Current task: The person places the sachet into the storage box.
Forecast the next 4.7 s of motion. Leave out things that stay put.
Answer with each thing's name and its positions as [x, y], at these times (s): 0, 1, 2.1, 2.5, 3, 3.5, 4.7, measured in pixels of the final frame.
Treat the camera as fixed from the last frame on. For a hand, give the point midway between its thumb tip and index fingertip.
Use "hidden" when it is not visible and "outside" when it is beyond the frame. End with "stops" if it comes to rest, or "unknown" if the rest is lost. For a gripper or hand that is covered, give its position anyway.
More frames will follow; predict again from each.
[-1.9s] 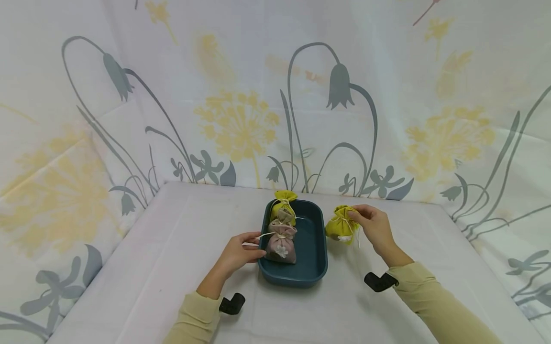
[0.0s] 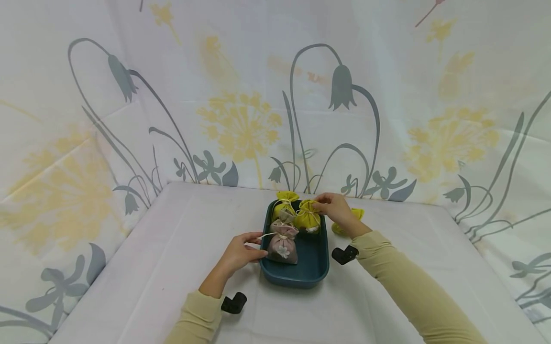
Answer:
yellow drawstring sachet: [344, 224] [344, 224] [344, 224] [344, 224] [347, 223] [348, 225] [327, 224]
right hand: [315, 203] [327, 210] [363, 217] [361, 215] [355, 216] [357, 216] [343, 205]

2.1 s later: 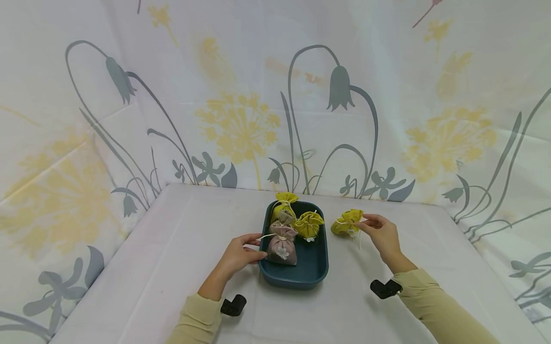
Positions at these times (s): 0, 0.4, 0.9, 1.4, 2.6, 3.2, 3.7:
yellow drawstring sachet: [347, 223] [347, 223] [345, 224] [347, 226] [327, 225] [310, 230] [307, 239]
right hand: [362, 218] [360, 216] [354, 216] [356, 216] [342, 205] [322, 212] [317, 224]

